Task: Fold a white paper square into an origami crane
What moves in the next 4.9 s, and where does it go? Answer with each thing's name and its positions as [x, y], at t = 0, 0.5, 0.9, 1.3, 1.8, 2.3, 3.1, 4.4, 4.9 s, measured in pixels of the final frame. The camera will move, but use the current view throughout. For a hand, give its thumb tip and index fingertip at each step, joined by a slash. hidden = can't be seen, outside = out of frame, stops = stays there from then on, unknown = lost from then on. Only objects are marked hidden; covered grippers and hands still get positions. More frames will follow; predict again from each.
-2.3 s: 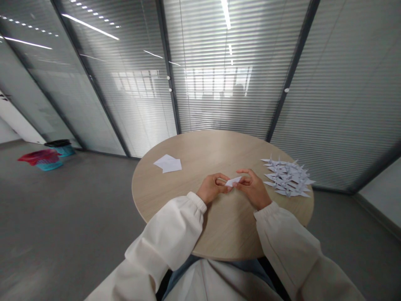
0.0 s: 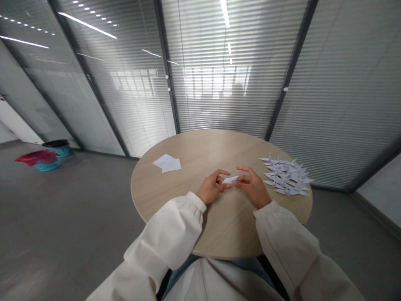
left hand: [231, 186]/[230, 176] [233, 186]/[230, 181] [229, 181]/[228, 181] [232, 184]/[232, 186] [232, 180]/[232, 184] [229, 176]/[231, 181] [230, 178]/[232, 179] [231, 179]/[232, 179] [229, 177]/[230, 176]
right hand: [233, 183]/[237, 169] [234, 182]/[239, 174] [233, 181]/[232, 175] [233, 180]/[232, 180] [235, 180]/[230, 180] [237, 181]/[229, 179] [234, 179]/[232, 177] [235, 180]/[234, 178] [237, 177]/[235, 176]

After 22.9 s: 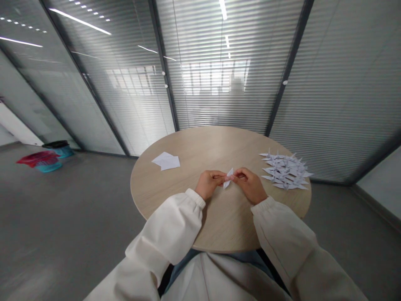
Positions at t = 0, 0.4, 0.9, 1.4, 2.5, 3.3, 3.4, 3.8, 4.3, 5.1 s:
left hand: [233, 178]/[231, 180] [235, 184]/[232, 183] [235, 187]/[233, 188] [236, 188]/[234, 192] [232, 180]/[232, 180] [233, 180]/[233, 180] [233, 180]/[233, 180] [234, 179]/[235, 181] [232, 177]/[233, 178] [231, 178]/[231, 179]

